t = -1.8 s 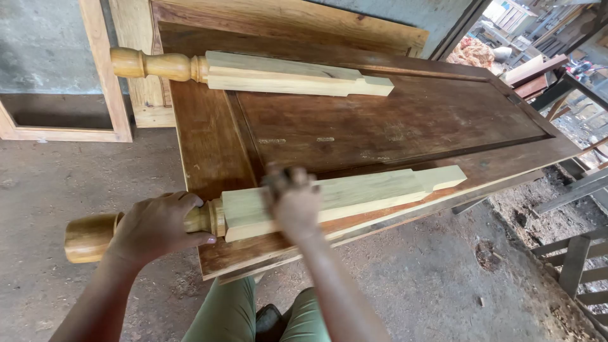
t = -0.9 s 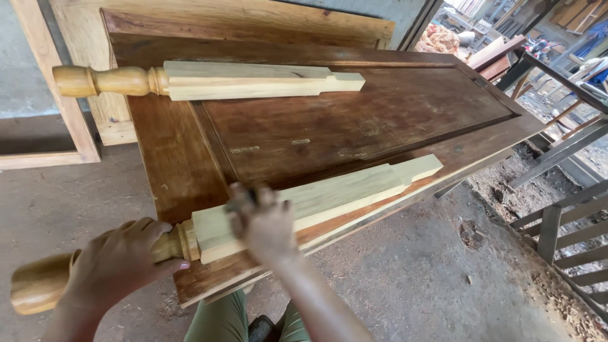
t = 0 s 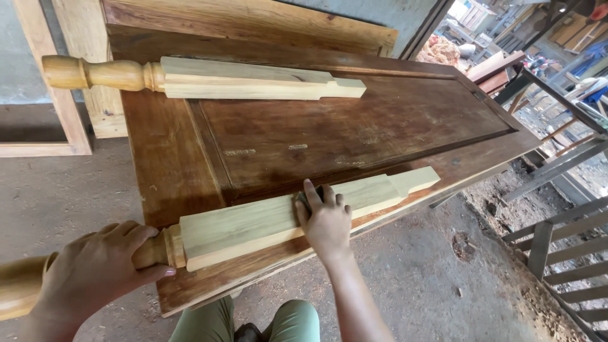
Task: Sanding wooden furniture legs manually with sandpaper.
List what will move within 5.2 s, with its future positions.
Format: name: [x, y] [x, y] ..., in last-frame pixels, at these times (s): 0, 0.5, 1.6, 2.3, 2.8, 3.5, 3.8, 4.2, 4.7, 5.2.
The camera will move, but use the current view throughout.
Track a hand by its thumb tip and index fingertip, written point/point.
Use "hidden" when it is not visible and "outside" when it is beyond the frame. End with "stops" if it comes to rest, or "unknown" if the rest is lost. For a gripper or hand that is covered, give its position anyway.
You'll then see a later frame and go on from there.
wooden furniture leg with turned end: [233, 231] [232, 230] [230, 229] [233, 230] [232, 230] [234, 227] [231, 230] [201, 237] [232, 228] [214, 234]
dark sandpaper pad: [310, 197] [384, 174] [329, 191] [332, 191] [380, 178] [348, 178] [328, 184] [215, 203] [292, 187] [230, 204]
left hand: [169, 273]/[141, 235] [170, 274]/[148, 232] [170, 269]/[137, 236] [172, 269]/[152, 228] [173, 270]/[153, 226] [172, 265]/[142, 235] [172, 271]/[148, 233] [170, 268]/[147, 225] [171, 267]/[146, 229] [170, 268]/[143, 225]
right hand: [300, 199]/[309, 182] [375, 173]/[391, 162] [319, 192]/[329, 176] [323, 193]/[335, 176] [374, 174]/[389, 166] [339, 179]/[358, 168] [321, 179]/[340, 173] [210, 204]/[228, 178] [284, 183]/[298, 174] [221, 207]/[236, 182]

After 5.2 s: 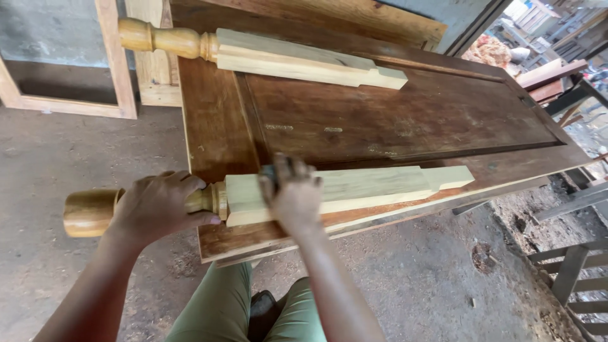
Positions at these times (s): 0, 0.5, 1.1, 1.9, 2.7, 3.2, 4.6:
wooden furniture leg with turned end: [257, 199] [267, 196] [285, 195] [286, 195] [269, 194] [284, 196] [268, 195]
dark sandpaper pad: [274, 173] [343, 171] [237, 176] [236, 178] [376, 165] [240, 166] [342, 178]
left hand: [217, 221]/[197, 180] [238, 227]/[227, 171] [224, 212]/[206, 195] [220, 208]/[206, 197] [233, 224]/[218, 175] [234, 214]/[209, 195] [232, 227]/[217, 175]
right hand: [266, 175]/[282, 154] [336, 164]/[354, 151] [218, 189]/[233, 161] [219, 193]/[229, 163] [364, 160]/[381, 150] [218, 176]/[237, 148] [333, 171]/[357, 160]

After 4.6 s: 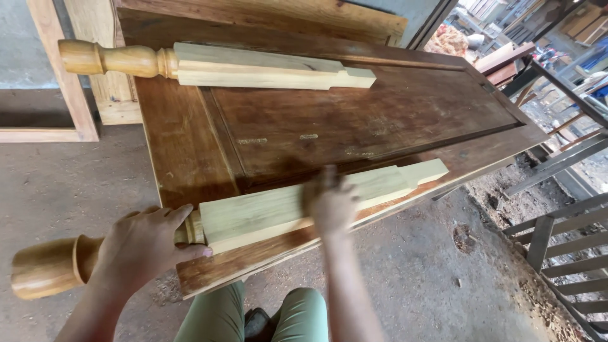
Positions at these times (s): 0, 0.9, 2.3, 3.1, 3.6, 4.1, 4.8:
dark sandpaper pad: [321, 185] [402, 163] [347, 178] [292, 189] [369, 165] [308, 177] [260, 187]
right hand: [311, 180]/[334, 166] [395, 160]/[413, 161] [336, 176]/[352, 163] [283, 186]/[301, 174] [359, 162]/[377, 162] [295, 177]/[308, 168] [254, 186]/[268, 164]

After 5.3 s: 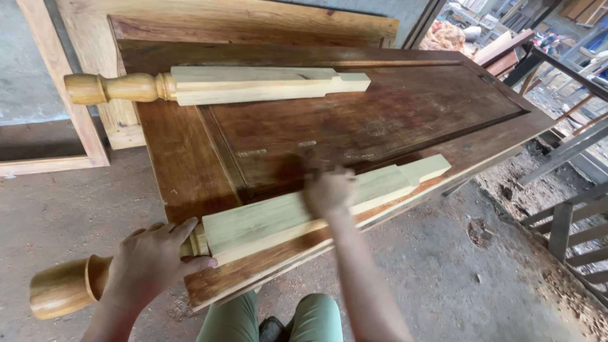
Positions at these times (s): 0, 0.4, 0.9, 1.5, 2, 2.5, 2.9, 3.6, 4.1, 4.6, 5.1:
wooden furniture leg with turned end: [248, 227] [275, 217] [238, 235] [248, 229] [274, 219] [246, 231] [278, 219] [245, 225] stops
dark sandpaper pad: [320, 177] [218, 209] [265, 199] [337, 180] [216, 223] [310, 192] [221, 228] [400, 160] [333, 187] [386, 165] [350, 176]
right hand: [308, 174]/[320, 164] [206, 216]/[225, 186] [254, 200]/[275, 178] [325, 180]/[344, 168] [212, 229]/[227, 198] [304, 187]/[323, 174] [217, 232]/[230, 201] [387, 161]/[406, 160] [324, 186]/[341, 171] [374, 160]/[394, 155] [337, 176]/[362, 166]

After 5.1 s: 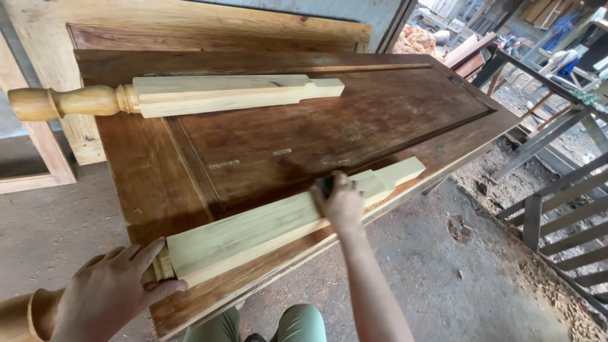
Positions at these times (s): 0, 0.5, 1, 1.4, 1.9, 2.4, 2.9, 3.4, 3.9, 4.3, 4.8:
wooden furniture leg with turned end: [220, 242] [218, 245] [220, 247] [222, 242] [197, 252] [221, 246] [221, 245] [223, 248] [221, 240] [227, 244] [241, 234]
dark sandpaper pad: [327, 185] [362, 180] [363, 187] [342, 180] [216, 224] [286, 198] [260, 198] [336, 181] [335, 179] [336, 182] [177, 230]
left hand: [183, 285]/[154, 241] [183, 291]/[157, 241] [183, 292]/[161, 239] [188, 287]/[162, 237] [184, 286]/[159, 236] [185, 290]/[160, 238] [184, 288]/[155, 239] [203, 282]/[174, 219] [297, 255]/[279, 199] [204, 282]/[171, 222] [168, 294]/[143, 246]
right hand: [313, 187]/[338, 175] [349, 179]/[376, 180] [348, 184]/[374, 184] [336, 178]/[356, 174] [209, 234]/[227, 201] [277, 199]/[296, 183] [256, 205]/[268, 186] [328, 185]/[343, 172] [327, 185]/[342, 171] [326, 187]/[342, 173] [170, 254]/[182, 213]

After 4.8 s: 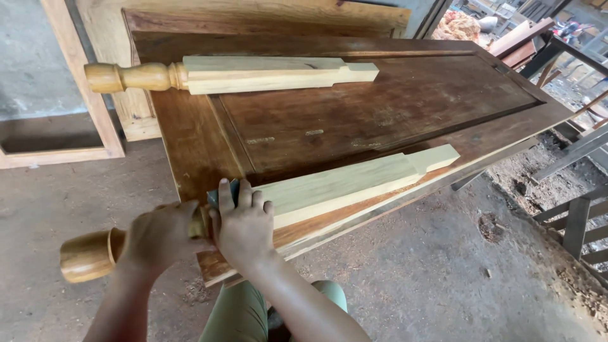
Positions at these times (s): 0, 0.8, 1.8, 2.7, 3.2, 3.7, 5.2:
wooden furniture leg with turned end: [277, 204] [274, 205] [283, 202] [254, 210] [256, 213] [261, 209] [262, 208]
dark sandpaper pad: [225, 194] [218, 195] [229, 195] [354, 165] [394, 160] [390, 168] [304, 170]
left hand: [215, 249]/[195, 207] [209, 250]/[186, 214] [210, 250]/[185, 210] [209, 246]/[181, 214] [210, 249]/[184, 211] stops
right hand: [219, 214]/[230, 179] [215, 208]/[225, 181] [224, 207]/[233, 180] [348, 164]/[362, 154] [385, 160]/[398, 148] [382, 173]/[396, 158] [296, 173]/[307, 160]

